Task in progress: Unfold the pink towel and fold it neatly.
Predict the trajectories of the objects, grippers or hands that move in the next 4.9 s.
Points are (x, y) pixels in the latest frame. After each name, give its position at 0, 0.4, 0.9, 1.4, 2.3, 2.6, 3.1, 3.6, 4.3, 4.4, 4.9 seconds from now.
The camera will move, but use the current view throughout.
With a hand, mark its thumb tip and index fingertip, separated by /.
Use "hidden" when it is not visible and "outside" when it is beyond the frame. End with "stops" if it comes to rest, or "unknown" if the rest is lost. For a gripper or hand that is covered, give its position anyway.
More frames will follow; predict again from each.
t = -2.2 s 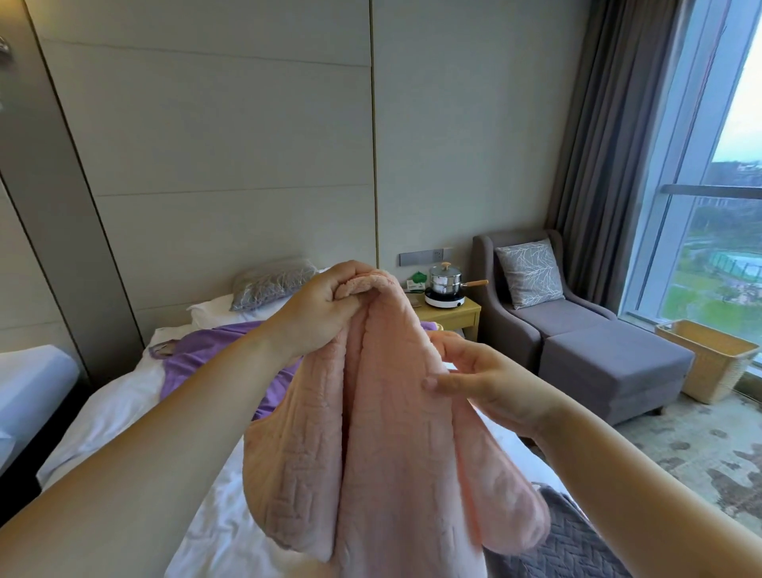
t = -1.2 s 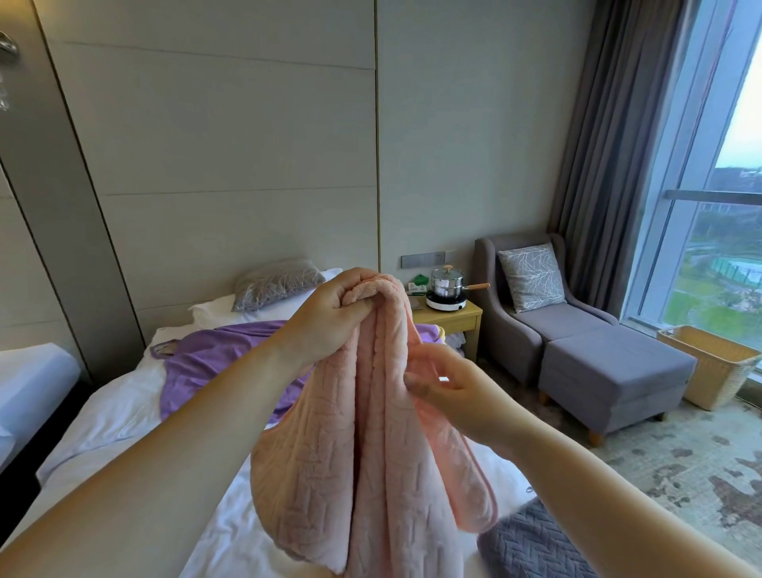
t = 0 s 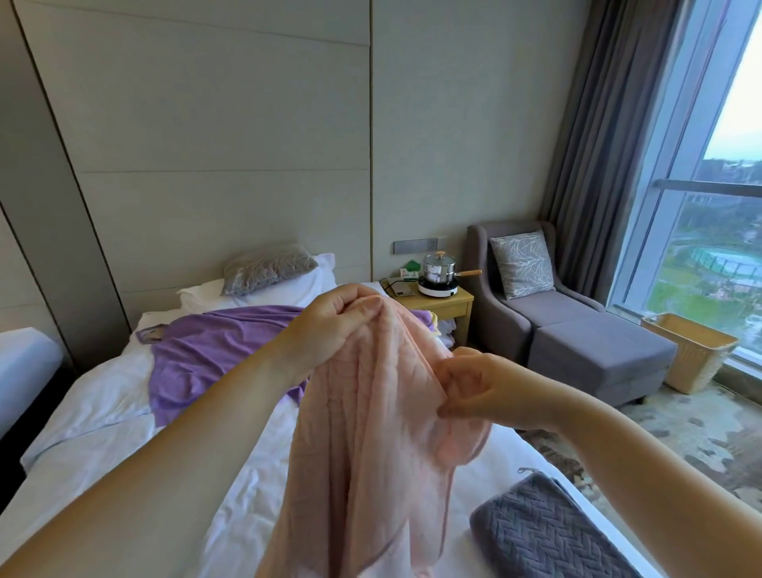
pink towel: (371, 441) (373, 454) (376, 466) (365, 465) (316, 415) (325, 434) (375, 493) (362, 489) (353, 450) (347, 452) (390, 525)
left hand: (380, 300)/(390, 311) (372, 340)/(376, 336) (403, 336)/(408, 342) (405, 330)/(414, 338) (306, 225)/(316, 234) (230, 283)/(255, 278) (379, 373)/(379, 356) (373, 348)/(373, 344) (318, 250)/(324, 245) (292, 252)/(302, 247) (401, 383)/(405, 366)
right hand: (438, 414)/(428, 398) (466, 344)/(460, 342) (421, 379)/(423, 374) (425, 348)/(419, 333) (374, 387)/(373, 383) (393, 329)/(383, 322) (381, 360)/(390, 339) (393, 411)/(397, 366) (371, 422)/(375, 413) (395, 399)/(396, 399) (397, 365)/(395, 363)

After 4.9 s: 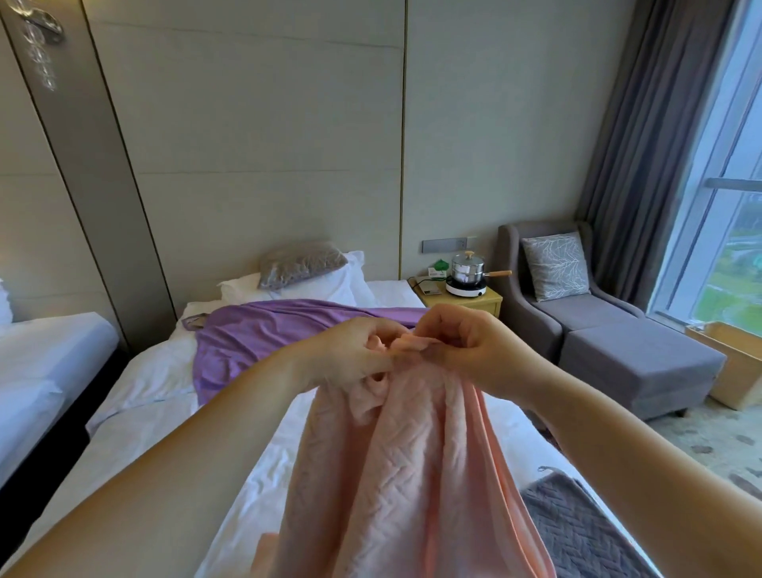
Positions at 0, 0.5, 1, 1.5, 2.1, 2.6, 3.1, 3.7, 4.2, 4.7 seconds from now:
pink towel: (405, 483) (391, 450) (390, 432) (397, 443) (445, 472) (413, 460) (375, 571) (369, 413) (341, 284) (324, 433)
left hand: (419, 362)/(423, 349) (398, 291)/(399, 294) (311, 276)/(312, 284) (319, 325)/(314, 290) (472, 366)/(455, 366) (424, 327)/(392, 318) (280, 447)/(277, 448) (307, 298)/(306, 295) (255, 228)/(255, 220) (209, 530)/(214, 522)
right hand: (416, 347)/(414, 343) (452, 391)/(457, 391) (482, 391)/(477, 385) (494, 349)/(485, 348) (479, 371)/(480, 365) (479, 350)/(478, 345) (441, 450)/(438, 447) (431, 302)/(425, 306) (425, 234)/(425, 229) (418, 507)/(412, 506)

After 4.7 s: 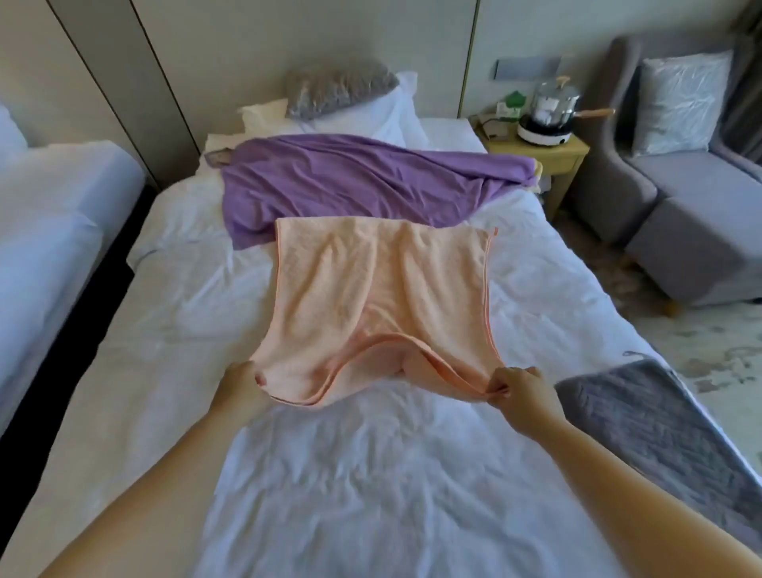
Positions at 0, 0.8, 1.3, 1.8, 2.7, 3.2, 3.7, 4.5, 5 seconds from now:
pink towel: (381, 307) (407, 371) (431, 414) (426, 430) (373, 420) (410, 436) (481, 434) (510, 444) (500, 452)
left hand: (257, 395)/(262, 386) (468, 490)/(472, 481) outside (364, 527)/(352, 510) (187, 538)/(185, 539) (342, 458)/(340, 450) outside/(587, 560) outside/(529, 564) outside/(414, 557)
right hand: (492, 398)/(486, 397) (596, 535)/(595, 527) outside (529, 562)/(520, 548) (344, 575)/(339, 558) outside/(492, 576) (605, 570)/(592, 568) (623, 564)/(620, 562) (623, 551)/(622, 560)

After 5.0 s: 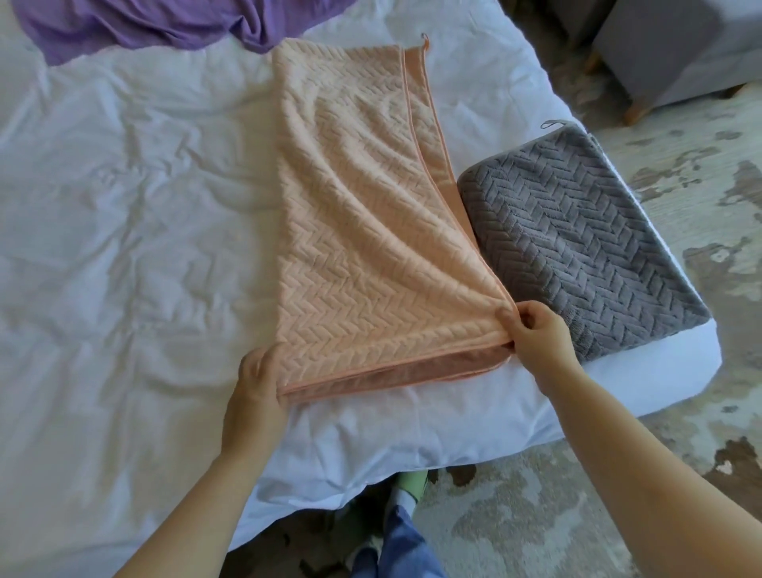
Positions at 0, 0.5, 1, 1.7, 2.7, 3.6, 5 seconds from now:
pink towel: (375, 232) (369, 248) (373, 250) (368, 199) (362, 146) (356, 141) (363, 238)
left hand: (280, 399)/(286, 348) (280, 430)/(290, 391) (324, 336)/(318, 301) (319, 161)/(314, 149) (292, 52)/(267, 65) (345, 124)/(340, 106) (318, 346)/(306, 326)
right hand: (501, 306)/(501, 315) (491, 354)/(502, 361) (463, 287)/(476, 281) (408, 139)/(411, 150) (417, 52)/(419, 60) (375, 107)/(386, 88) (463, 331)/(477, 299)

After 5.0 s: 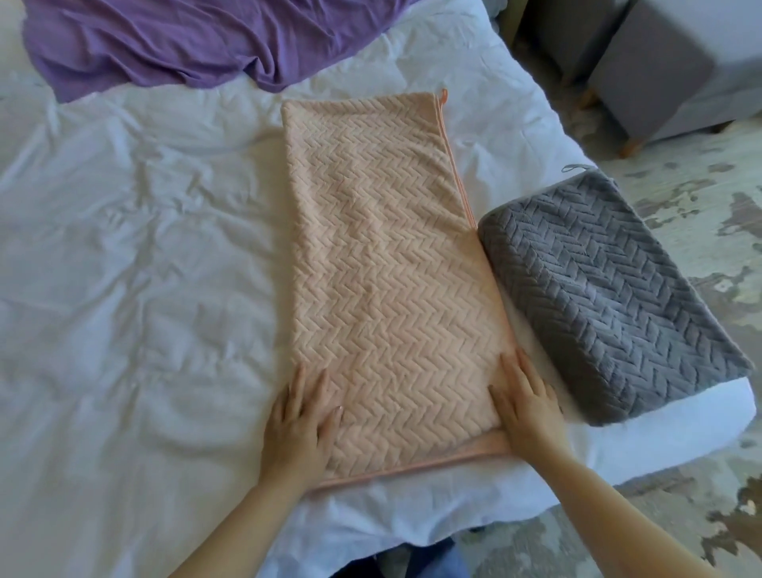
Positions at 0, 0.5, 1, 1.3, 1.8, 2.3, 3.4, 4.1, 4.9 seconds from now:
pink towel: (387, 286) (396, 312) (414, 328) (405, 284) (387, 245) (383, 224) (383, 251) (396, 333) (390, 332)
left hand: (342, 407)/(326, 380) (317, 460)/(311, 428) (337, 522)/(333, 475) (301, 399)/(297, 383) (284, 235)/(279, 227) (377, 291)/(385, 262) (290, 336)/(281, 363) (276, 390)/(272, 413) (278, 340)/(268, 344)
right hand: (493, 386)/(506, 350) (518, 433)/(524, 420) (553, 440)/(546, 421) (544, 378)/(539, 362) (492, 218)/(495, 227) (425, 253)/(425, 229) (495, 330)/(506, 313) (525, 358)/(534, 349) (494, 317)/(497, 336)

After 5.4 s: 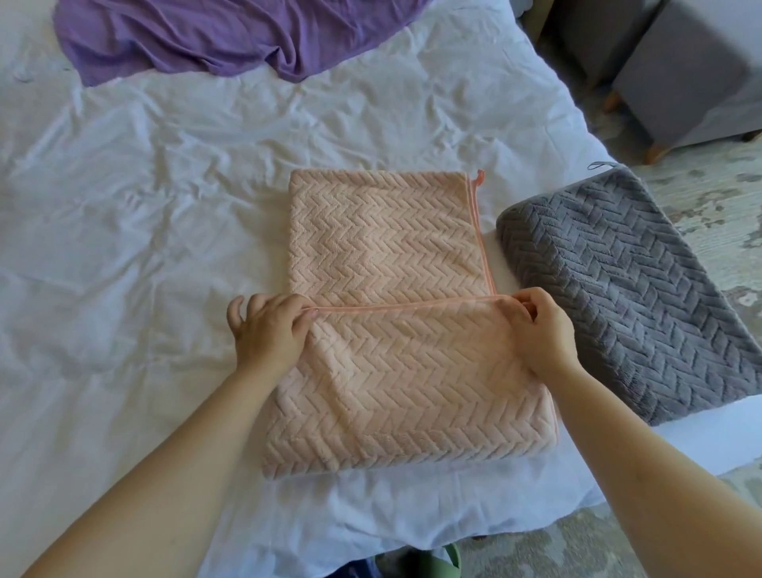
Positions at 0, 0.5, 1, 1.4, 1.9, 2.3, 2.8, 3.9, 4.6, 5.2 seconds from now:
pink towel: (399, 322) (400, 322) (402, 324) (402, 326) (396, 256) (396, 236) (394, 217) (389, 224) (391, 233) (382, 226)
left hand: (311, 312)/(306, 316) (361, 369)/(355, 325) (356, 485)/(345, 394) (331, 435)/(340, 376) (288, 231)/(291, 231) (300, 199)/(317, 215) (290, 147)/(289, 172) (271, 221)/(274, 248) (284, 166)/(277, 182) (323, 206)/(309, 177)
right hand: (504, 296)/(508, 302) (439, 364)/(442, 322) (479, 488)/(472, 380) (503, 432)/(480, 383) (524, 226)/(533, 222) (506, 174)/(507, 195) (497, 161)/(495, 176) (509, 219)/(504, 230) (481, 164)/(485, 181) (430, 202)/(440, 177)

